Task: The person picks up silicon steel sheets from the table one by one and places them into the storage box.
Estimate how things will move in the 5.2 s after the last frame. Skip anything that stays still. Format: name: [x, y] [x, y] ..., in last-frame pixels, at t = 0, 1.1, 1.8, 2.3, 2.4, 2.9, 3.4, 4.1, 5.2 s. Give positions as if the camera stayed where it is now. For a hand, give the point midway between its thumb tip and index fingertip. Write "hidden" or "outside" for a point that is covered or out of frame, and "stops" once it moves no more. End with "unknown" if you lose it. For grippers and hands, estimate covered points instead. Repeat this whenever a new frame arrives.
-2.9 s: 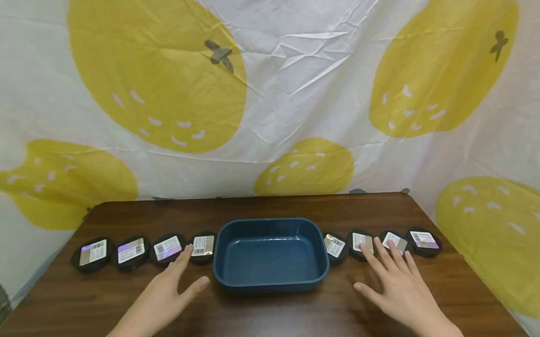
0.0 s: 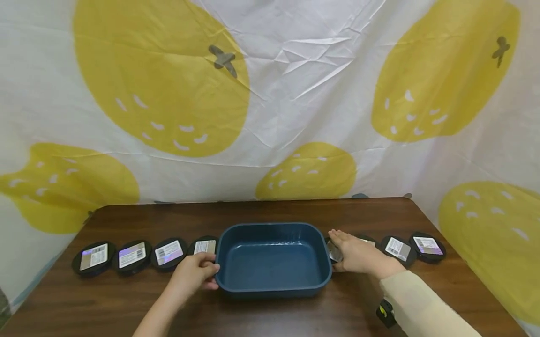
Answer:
black round silicon steel disc with label: [335, 252] [331, 250] [332, 250] [333, 248] [334, 246] [337, 243] [338, 238] [334, 234] [312, 236]
right hand: [322, 244] [321, 247] [322, 247] [323, 241] [324, 241] [327, 238] [327, 233] [325, 230] [302, 232]

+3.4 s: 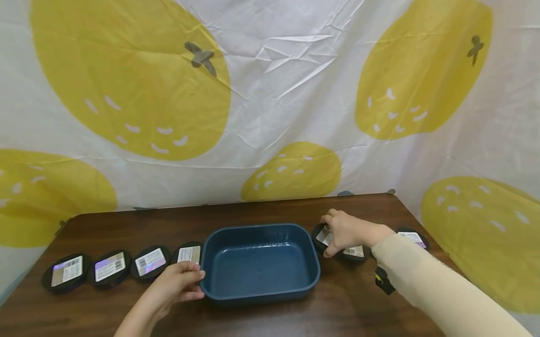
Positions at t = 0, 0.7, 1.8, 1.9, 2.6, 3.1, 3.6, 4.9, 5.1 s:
black round silicon steel disc with label: [325, 238] [321, 234] [299, 237] [298, 238] [289, 247] [287, 254] [286, 261] [285, 266] [285, 267]
right hand: [315, 232] [312, 230] [290, 233] [289, 234] [281, 242] [279, 249] [278, 255] [278, 262] [278, 263]

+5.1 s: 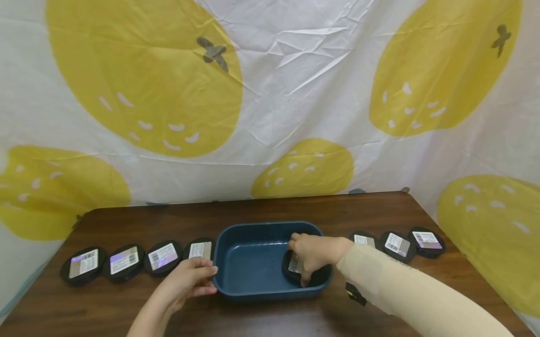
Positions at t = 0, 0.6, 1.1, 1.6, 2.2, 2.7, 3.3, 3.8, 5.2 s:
right hand: [288, 260] [289, 261] [288, 260] [288, 260] [287, 258] [282, 253] [287, 248] [294, 244] [313, 234]

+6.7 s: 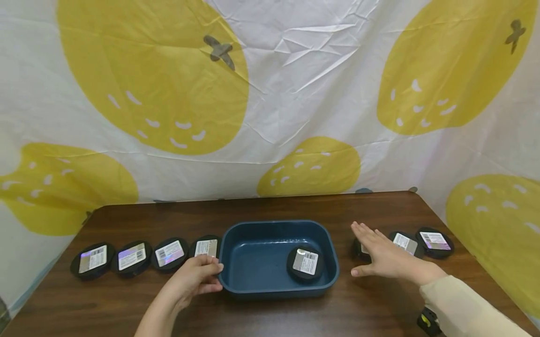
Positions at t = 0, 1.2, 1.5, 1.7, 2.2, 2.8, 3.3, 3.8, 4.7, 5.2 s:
black round silicon steel disc with label: [363, 249] [363, 249] [363, 249] [363, 249] [363, 249] [367, 244] [366, 244] [365, 244] [360, 244] [361, 238]

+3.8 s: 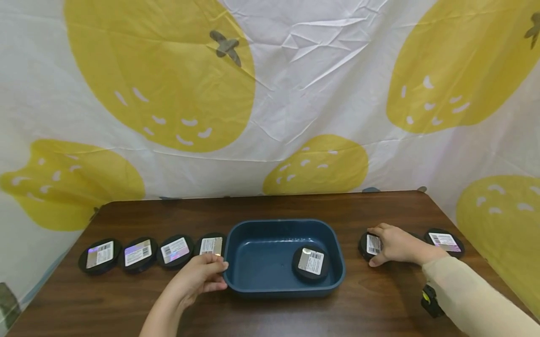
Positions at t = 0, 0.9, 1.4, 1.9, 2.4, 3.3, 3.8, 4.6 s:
black round silicon steel disc with label: [373, 245] [367, 244] [369, 239] [369, 235] [366, 233] [353, 234] [344, 236] [316, 246]
right hand: [357, 242] [352, 240] [353, 234] [354, 230] [351, 229] [338, 230] [330, 232] [306, 241]

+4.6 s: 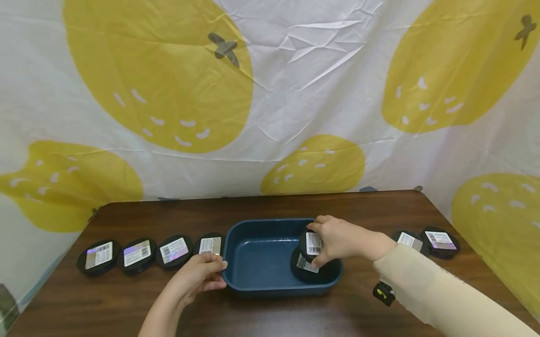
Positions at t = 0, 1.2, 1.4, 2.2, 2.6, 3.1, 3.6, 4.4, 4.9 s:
black round silicon steel disc with label: [314, 244] [306, 254] stops
right hand: [304, 240] [296, 250] [295, 250] [296, 251] [296, 250] [296, 249] [294, 247] [298, 238] [311, 235]

